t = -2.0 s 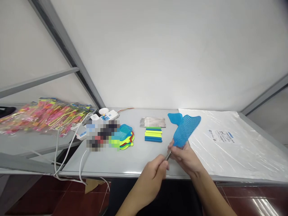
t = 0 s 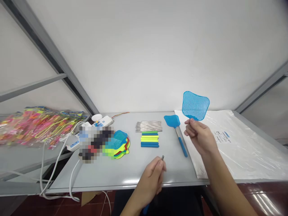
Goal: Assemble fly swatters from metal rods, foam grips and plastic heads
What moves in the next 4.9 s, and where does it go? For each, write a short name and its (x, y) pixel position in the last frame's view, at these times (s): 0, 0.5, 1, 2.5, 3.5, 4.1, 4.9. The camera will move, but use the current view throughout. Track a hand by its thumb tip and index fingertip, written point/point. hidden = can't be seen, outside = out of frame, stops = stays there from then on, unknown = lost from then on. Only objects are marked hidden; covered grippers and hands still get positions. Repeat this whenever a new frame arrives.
blue plastic mesh swatter head: (195, 106) (163, 129) (174, 123) (175, 132) (190, 124) (182, 129) (148, 150)
telescopic metal rod with blue grip: (155, 179) (149, 157) (156, 157) (155, 179) (156, 173) (161, 161) (113, 214)
left hand: (162, 162)/(165, 173) (156, 139)/(155, 143) (161, 149)/(166, 158) (169, 153)/(169, 162) (168, 149)/(171, 159) (169, 149)/(171, 160) (131, 179)/(135, 196)
right hand: (191, 120)/(188, 124) (160, 146)/(159, 146) (171, 128)/(171, 133) (170, 141)/(176, 150) (178, 137)/(175, 137) (172, 141)/(169, 141) (139, 166)/(135, 167)

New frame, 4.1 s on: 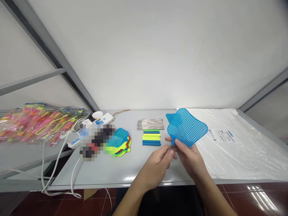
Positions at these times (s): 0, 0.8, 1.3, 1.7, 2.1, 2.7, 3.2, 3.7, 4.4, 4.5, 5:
blue plastic mesh swatter head: (187, 128) (150, 149) (134, 137) (172, 119) (198, 109) (188, 124) (177, 130) (191, 133) (201, 120) (209, 116) (243, 107)
telescopic metal rod with blue grip: (164, 161) (114, 214) (107, 199) (152, 164) (178, 140) (163, 150) (149, 160) (162, 160) (165, 162) (168, 159) (172, 151)
left hand: (172, 149)/(174, 159) (133, 179)/(137, 197) (123, 161)/(129, 173) (163, 139)/(167, 149) (190, 122)/(192, 133) (170, 142)/(171, 152) (161, 149)/(165, 157) (173, 153)/(176, 160) (171, 155)/(173, 165) (172, 156)/(172, 166) (166, 156)/(164, 166)
right hand: (176, 140)/(173, 140) (141, 166)/(137, 166) (128, 148)/(125, 151) (166, 130)/(159, 133) (191, 119)/(183, 121) (176, 131)/(185, 141) (161, 145)/(165, 150) (172, 146)/(173, 149) (186, 135)/(182, 137) (192, 131)/(187, 132) (207, 122)/(203, 124)

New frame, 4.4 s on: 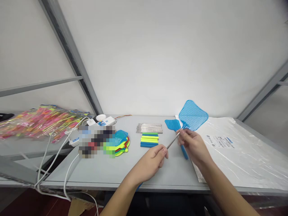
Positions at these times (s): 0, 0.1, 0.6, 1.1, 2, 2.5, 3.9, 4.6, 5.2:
blue plastic mesh swatter head: (193, 115) (199, 112) (224, 102) (220, 95) (222, 101) (220, 93) (208, 83) (195, 99) (176, 118)
telescopic metal rod with blue grip: (161, 156) (164, 153) (167, 145) (161, 137) (155, 139) (156, 133) (170, 128) (163, 136) (153, 144)
left hand: (167, 147)/(168, 159) (167, 149)/(167, 160) (162, 150)/(160, 160) (151, 143)/(150, 153) (144, 145)/(140, 155) (148, 137)/(146, 147) (136, 157)/(140, 162) (148, 152)/(152, 153) (148, 150)/(153, 154)
right hand: (180, 130)/(177, 134) (186, 127)/(182, 129) (199, 118)/(196, 122) (192, 114)/(187, 120) (201, 114)/(197, 120) (176, 122)/(172, 126) (169, 131)/(165, 135) (170, 121)/(159, 125) (167, 121)/(157, 125)

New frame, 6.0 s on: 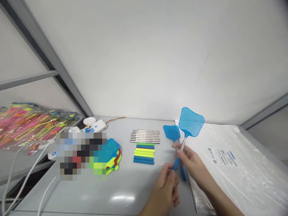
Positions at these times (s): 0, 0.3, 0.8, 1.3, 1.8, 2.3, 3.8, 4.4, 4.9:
blue plastic mesh swatter head: (191, 122) (194, 124) (185, 132) (187, 134) (187, 136) stops
telescopic metal rod with blue grip: (178, 160) (197, 159) (187, 160) (187, 161) (188, 164) stops
blue foam grip: (144, 162) (144, 162) (144, 162) (144, 162) (144, 163) (119, 179) (142, 167) (142, 166) (147, 164)
telescopic metal rod: hidden hidden hidden hidden (144, 131) (143, 133) (163, 157) (158, 163) (174, 193)
left hand: (174, 170)/(177, 170) (195, 177)/(198, 170) (184, 181)/(186, 167) (186, 180)/(186, 166) (152, 175)/(153, 169) (118, 184)/(120, 184) (130, 177)/(137, 169) (137, 170)/(140, 161) (143, 165)/(149, 161)
right hand: (179, 148)/(176, 150) (192, 147)/(194, 159) (188, 156)/(190, 147) (187, 162)/(185, 156) (165, 147)/(163, 146) (139, 131)/(141, 133) (162, 154)/(159, 166) (153, 155)/(150, 156) (187, 174)/(170, 196)

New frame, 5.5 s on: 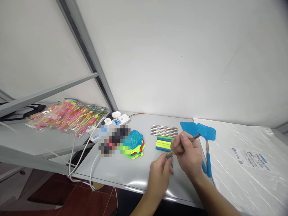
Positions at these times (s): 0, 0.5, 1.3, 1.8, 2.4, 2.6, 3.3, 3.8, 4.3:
blue foam grip: (165, 160) (161, 159) (154, 156) (130, 169) (104, 184) (106, 184) hidden hidden hidden
telescopic metal rod: (181, 147) (172, 148) (146, 150) (129, 152) (102, 165) (103, 165) (182, 160) (187, 158) (180, 161)
blue plastic mesh swatter head: (133, 139) (133, 139) (133, 139) (133, 139) (133, 142) (133, 141) (207, 121) (205, 123) (198, 127)
left hand: (170, 158)/(173, 158) (168, 158)/(174, 154) (156, 155)/(160, 160) (133, 154)/(138, 157) (103, 160)/(111, 165) (105, 159)/(111, 165) (181, 161)/(188, 164) (185, 158)/(191, 162) (178, 162)/(185, 171)
right hand: (182, 135)/(178, 147) (168, 139)/(166, 152) (162, 121)/(163, 144) (133, 128)/(129, 132) (135, 138)/(140, 138) (134, 136)/(140, 136) (213, 124)/(214, 125) (210, 125)/(210, 125) (200, 132)/(197, 133)

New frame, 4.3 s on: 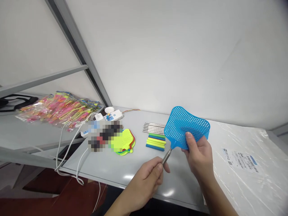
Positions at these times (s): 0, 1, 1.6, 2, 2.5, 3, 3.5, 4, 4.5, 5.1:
blue foam grip: hidden (144, 198) outside outside outside (73, 213) (89, 199) (84, 198) (117, 175) (133, 176)
telescopic metal rod: (163, 163) (153, 176) (157, 174) (156, 172) (168, 164) (169, 165) (178, 152) (181, 154) (193, 156) (200, 146)
blue plastic mesh swatter head: (186, 128) (171, 136) (203, 112) (191, 124) (239, 105) (281, 117) outside outside hidden hidden
left hand: (162, 163)/(168, 172) (157, 161)/(161, 171) (153, 181)/(149, 195) (157, 172)/(158, 187) (160, 171)/(159, 185) (143, 177)/(137, 190) (149, 166)/(150, 178) (144, 170)/(143, 182) (132, 171)/(131, 178) (140, 174)/(144, 174)
right hand: (187, 133)/(184, 134) (160, 150)/(156, 158) (193, 123)/(187, 129) (173, 142)/(169, 148) (182, 145)/(177, 154) (223, 132)/(214, 140) (171, 148)/(168, 156) (204, 139)/(196, 145) (242, 136)/(232, 147) (187, 140)/(182, 155)

